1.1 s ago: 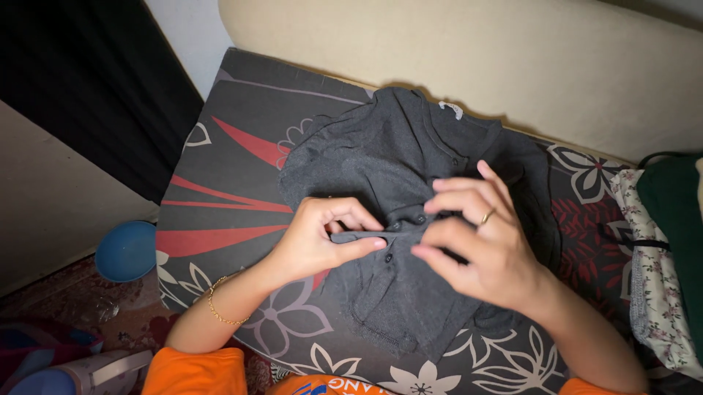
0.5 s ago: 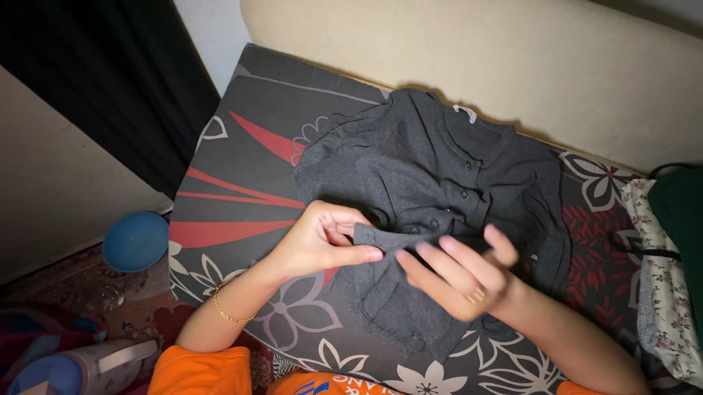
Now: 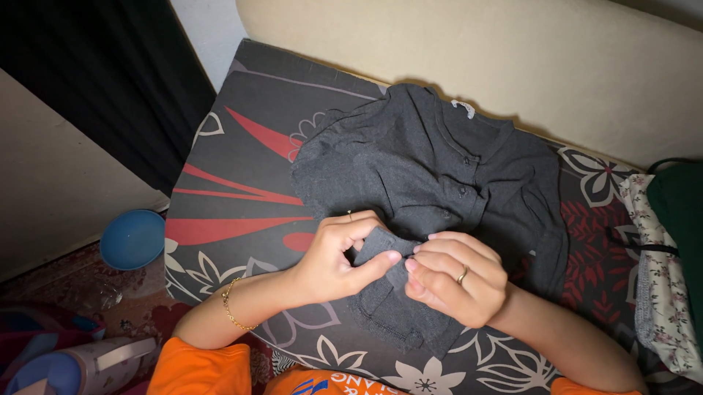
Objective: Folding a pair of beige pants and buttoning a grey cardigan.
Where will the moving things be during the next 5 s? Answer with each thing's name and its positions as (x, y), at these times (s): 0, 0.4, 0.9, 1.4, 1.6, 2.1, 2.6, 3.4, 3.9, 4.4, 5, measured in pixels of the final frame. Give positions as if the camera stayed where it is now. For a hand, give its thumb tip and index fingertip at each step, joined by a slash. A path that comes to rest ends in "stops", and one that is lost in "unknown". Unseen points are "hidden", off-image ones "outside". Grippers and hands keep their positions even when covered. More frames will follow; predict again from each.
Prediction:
left hand: (396, 256)/(388, 247) (377, 233)/(369, 248) (376, 234)/(381, 241) (374, 225)/(382, 230) (377, 229)/(383, 234) (393, 266)/(398, 245) (396, 279)/(395, 248) (392, 258)/(397, 247) (393, 280)/(396, 261) (381, 271)/(393, 250) (393, 253)/(385, 240)
right hand: (408, 268)/(418, 260) (409, 265)/(414, 255) (410, 284)/(417, 269) (411, 282)/(418, 273) (413, 282)/(419, 272) (414, 251)/(419, 242) (406, 255)/(413, 232) (413, 251)/(420, 248) (414, 265)/(426, 264) (416, 267)/(419, 260) (406, 250)/(408, 237)

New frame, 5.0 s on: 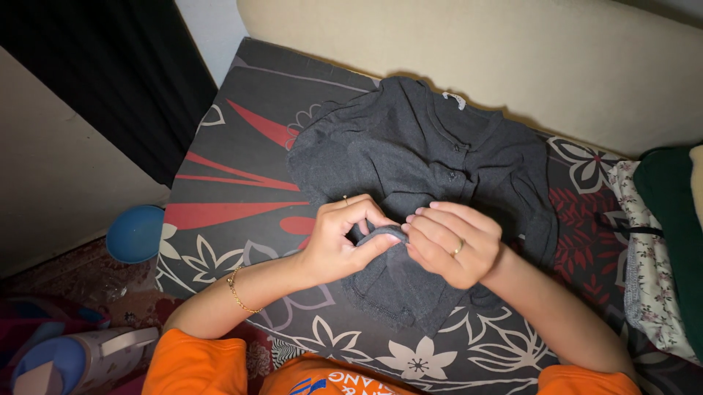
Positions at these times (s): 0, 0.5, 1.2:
grey buttoned cardigan: (421, 193) (425, 183) (438, 151)
left hand: (396, 240)/(388, 227) (413, 54)/(383, 44) outside
right hand: (408, 234)/(411, 222) (552, 84)/(561, 78) (626, 65)/(643, 61)

